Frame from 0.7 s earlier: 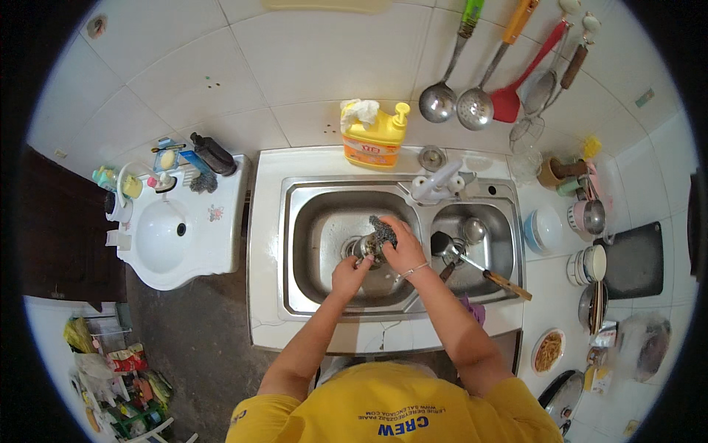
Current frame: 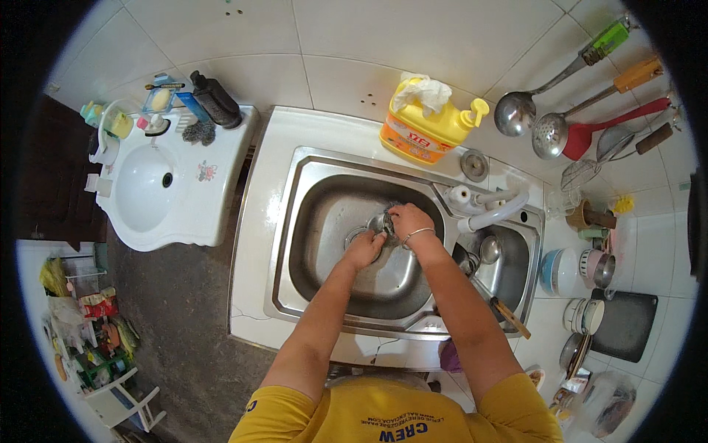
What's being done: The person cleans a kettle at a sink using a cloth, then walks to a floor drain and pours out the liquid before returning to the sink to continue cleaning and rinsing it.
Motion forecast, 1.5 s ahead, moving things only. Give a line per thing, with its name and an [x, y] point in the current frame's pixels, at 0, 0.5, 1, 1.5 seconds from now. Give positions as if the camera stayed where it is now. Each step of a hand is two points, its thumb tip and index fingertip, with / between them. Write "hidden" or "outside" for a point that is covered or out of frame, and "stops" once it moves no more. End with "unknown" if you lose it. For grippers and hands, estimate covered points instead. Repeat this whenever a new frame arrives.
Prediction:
gray steel wool scrubber: [392, 212] [377, 224] [407, 239] [409, 235]
left hand: [383, 234]/[374, 240] [379, 247]/[372, 250] [384, 249]/[378, 250] [379, 245]/[383, 252]
right hand: [396, 219]/[391, 214] [381, 240]/[375, 234] [405, 247]/[411, 234] [411, 243]/[413, 229]

